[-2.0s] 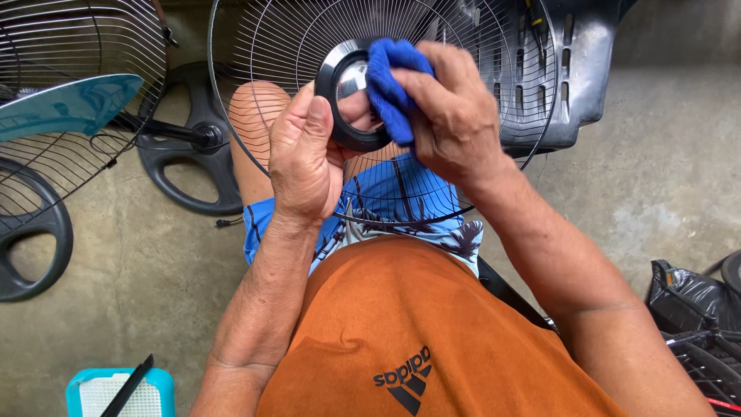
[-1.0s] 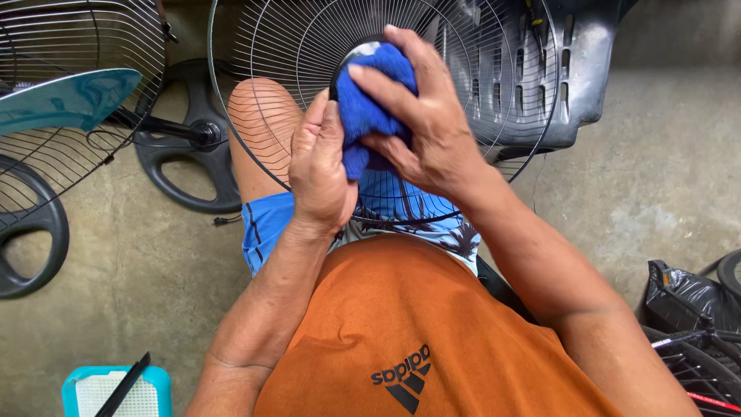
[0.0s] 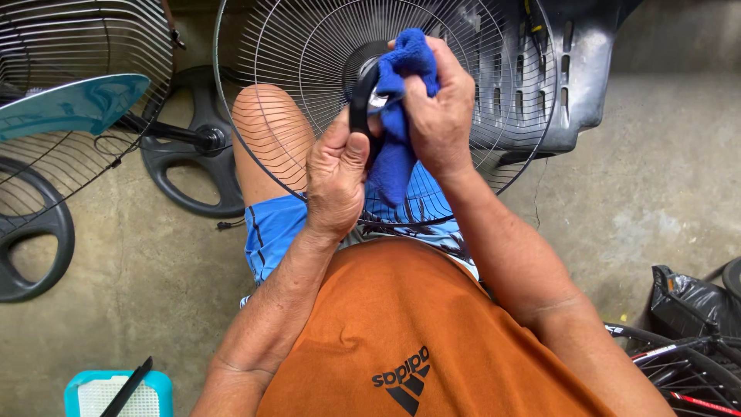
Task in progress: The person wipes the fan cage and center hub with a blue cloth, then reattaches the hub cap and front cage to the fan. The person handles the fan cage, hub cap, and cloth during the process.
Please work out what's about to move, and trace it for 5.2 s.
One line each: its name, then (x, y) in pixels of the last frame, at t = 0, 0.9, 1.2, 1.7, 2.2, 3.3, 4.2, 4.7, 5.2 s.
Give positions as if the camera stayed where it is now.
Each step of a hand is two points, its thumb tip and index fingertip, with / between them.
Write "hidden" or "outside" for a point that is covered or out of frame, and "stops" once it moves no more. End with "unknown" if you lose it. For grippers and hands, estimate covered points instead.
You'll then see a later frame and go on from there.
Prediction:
round black hub cap with clear center: (365, 107) (361, 86) (365, 98) (372, 84) (356, 99) (373, 97) (348, 103) (354, 124) (332, 96)
blue cloth: (398, 110) (387, 109) (427, 102) (381, 116) (440, 73) (380, 120) (430, 128) (353, 82) (386, 104)
left hand: (358, 129)/(374, 97) (345, 119)/(360, 96) (326, 110)/(350, 87) (336, 111)/(361, 89) (310, 105)/(338, 85) (341, 118)/(361, 95) (302, 123)/(322, 92) (325, 126)/(348, 102) (290, 106)/(308, 83)
right hand: (406, 81)/(401, 40) (379, 106)/(397, 49) (444, 49)/(446, 31) (395, 102)/(400, 82) (446, 45)/(463, 21) (386, 120)/(376, 94) (435, 87)/(440, 56) (364, 106)/(352, 71) (399, 127)/(386, 120)

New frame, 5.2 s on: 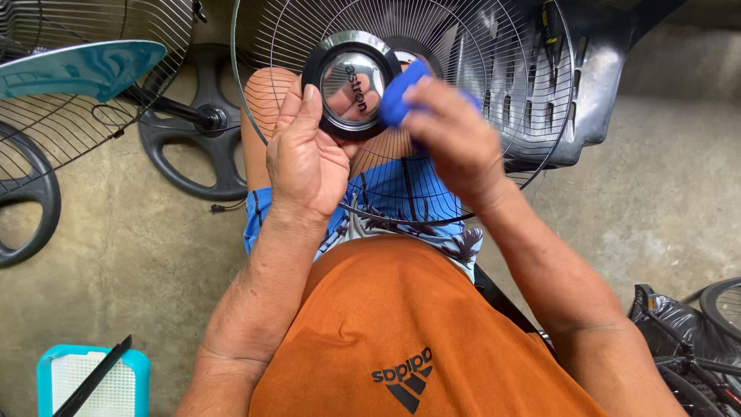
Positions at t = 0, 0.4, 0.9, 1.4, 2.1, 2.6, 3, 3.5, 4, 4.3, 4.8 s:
round black hub cap with clear center: (352, 86) (352, 84) (358, 89) (377, 115) (378, 119) (376, 123) (377, 128) (384, 143) (382, 129) (388, 121) (428, 142)
blue cloth: (408, 97) (399, 106) (427, 108) (437, 126) (404, 170) (407, 176) (408, 188) (421, 193) (669, 92) (623, 107) (573, 117)
left hand: (309, 93)/(328, 71) (303, 92)/(321, 69) (303, 91)/(326, 67) (331, 93)/(349, 79) (337, 80)/(346, 84) (332, 80)/(344, 91) (337, 81)/(348, 95) (347, 97)/(354, 101) (348, 99)/(355, 105) (353, 100)/(359, 104) (393, 128)/(396, 123)
right hand: (418, 123)/(407, 114) (380, 151)/(361, 141) (441, 116)/(437, 95) (474, 73)/(443, 57) (391, 156)/(394, 103) (406, 155)/(389, 115) (427, 146)/(394, 115) (420, 175)/(399, 134) outside (667, 69)/(727, 47) (444, 147)/(424, 134)

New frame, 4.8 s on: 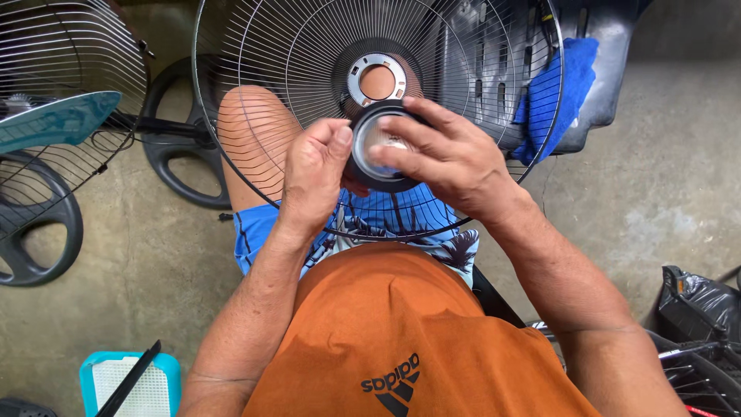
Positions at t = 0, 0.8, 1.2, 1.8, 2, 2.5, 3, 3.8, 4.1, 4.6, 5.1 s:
round black hub cap with clear center: (389, 146) outside outside (466, 88) (436, 71) (450, 76) (429, 64) (404, 81) (402, 83) stops
round black wire fan cage: (376, 81) (407, 92) (433, 61) (419, 51) (413, 59) (410, 23) (421, 47) (403, 74) (400, 77) stops
left hand: (352, 134)/(360, 126) (356, 224)/(365, 219) (374, 220)/(387, 219) (391, 231)/(389, 228) (394, 231)/(388, 230) (367, 211)/(383, 205) (404, 223)/(409, 219) (406, 236)/(395, 234) (402, 233)/(393, 235) (399, 233)/(392, 238) (409, 225)/(405, 230)
right hand: (405, 151)/(378, 140) outside outside (487, 96)/(469, 82) (463, 82)/(442, 66) (457, 92)/(451, 77) (424, 80)/(432, 59) (411, 94)/(414, 70) (409, 102)/(411, 72) (407, 115)/(409, 77) (413, 115)/(407, 73)

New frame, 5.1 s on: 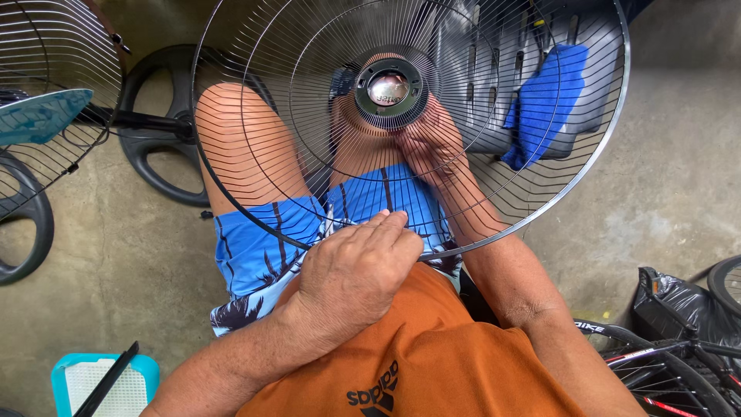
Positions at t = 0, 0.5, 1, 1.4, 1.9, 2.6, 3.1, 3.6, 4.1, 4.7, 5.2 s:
round black hub cap with clear center: (391, 93) (395, 97) (398, 99) (403, 94) (404, 104) (401, 105) (398, 105) (398, 105) (397, 105) (389, 103) (388, 104)
round black wire fan cage: (389, 88) (395, 91) (399, 92) (402, 92) (403, 101) (399, 100) (397, 102) (396, 102) (391, 102) (386, 103) (383, 104)
left hand: (402, 241)/(398, 245) (436, 254)/(436, 229) (514, 240)/(513, 209) (458, 138)/(473, 127) (387, 85)/(384, 65) (383, 88)/(383, 71) (380, 86)/(382, 74) (379, 88)/(381, 77) (377, 89)/(379, 78) (376, 95)/(374, 84) (379, 100)/(384, 100)
right hand: (407, 125)/(402, 82) (454, 99)/(404, 76) (473, 81)/(397, 75) (478, 83)/(403, 76) (440, 93)/(405, 81) (441, 94)/(401, 84) (444, 91)/(401, 83) (442, 89)/(400, 83) (440, 89)/(397, 86) (455, 82)/(392, 86) (428, 91)/(404, 88)

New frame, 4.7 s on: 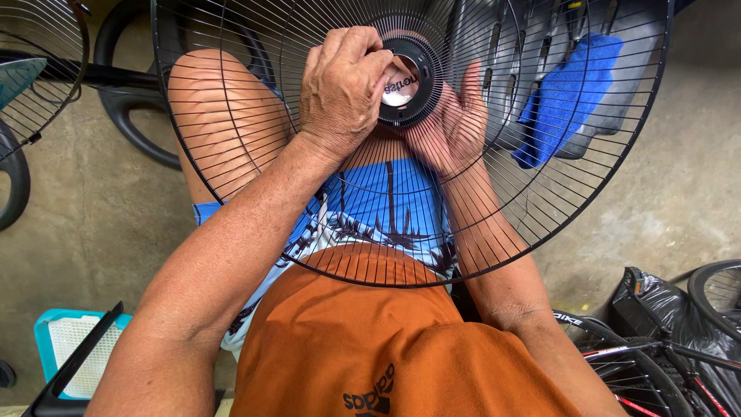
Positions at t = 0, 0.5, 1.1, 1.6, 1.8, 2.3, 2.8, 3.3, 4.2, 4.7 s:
round black hub cap with clear center: (402, 81) (401, 82) (403, 81) (411, 76) (419, 73) (416, 67) (406, 67) (397, 65) hidden hidden
round black wire fan cage: (398, 81) (395, 82) (393, 82) (399, 76) (392, 75) (386, 72) (402, 79) (394, 74) stops
left hand: (389, 71)/(387, 58) (391, 77)/(396, 78) (396, 126)/(395, 106) (404, 143)/(395, 105) (400, 142)/(392, 102) (397, 142)/(389, 101) (409, 149)/(402, 108) (405, 143)/(397, 101) (401, 135)/(394, 103) (403, 127)/(398, 102)
right hand: (480, 64)/(408, 61) (448, 72)/(421, 65) (453, 70)/(419, 62) (458, 72)/(423, 57) (465, 73)/(429, 55) (461, 72)/(431, 57) (455, 63)/(430, 45) (448, 68)/(418, 48) unknown

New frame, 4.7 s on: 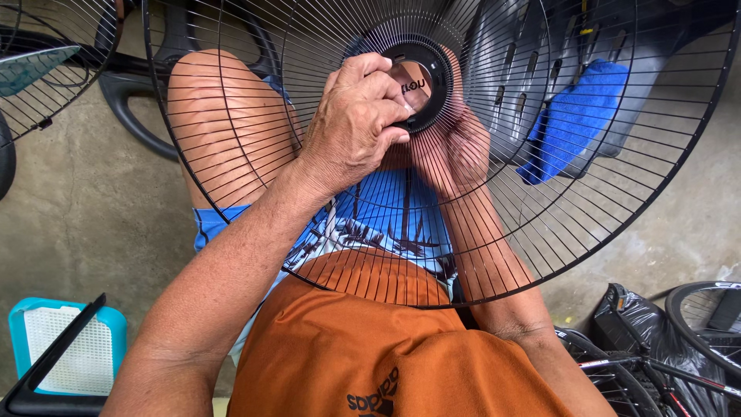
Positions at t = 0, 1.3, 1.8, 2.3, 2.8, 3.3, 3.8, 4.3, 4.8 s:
round black hub cap with clear center: hidden hidden hidden hidden (410, 81) (423, 72) (438, 66) (499, 60) (468, 75)
round black wire fan cage: (408, 87) (406, 82) (399, 95) (403, 91) (408, 81) (412, 75) (417, 79) (456, 91) (466, 80)
left hand: (412, 143)/(409, 118) (412, 142)/(407, 114) (400, 163)/(403, 119) (391, 109)/(393, 72) (380, 96)/(383, 60) (309, 16)/outside outside (228, 5)/(234, 4) (237, 120)/(255, 118)

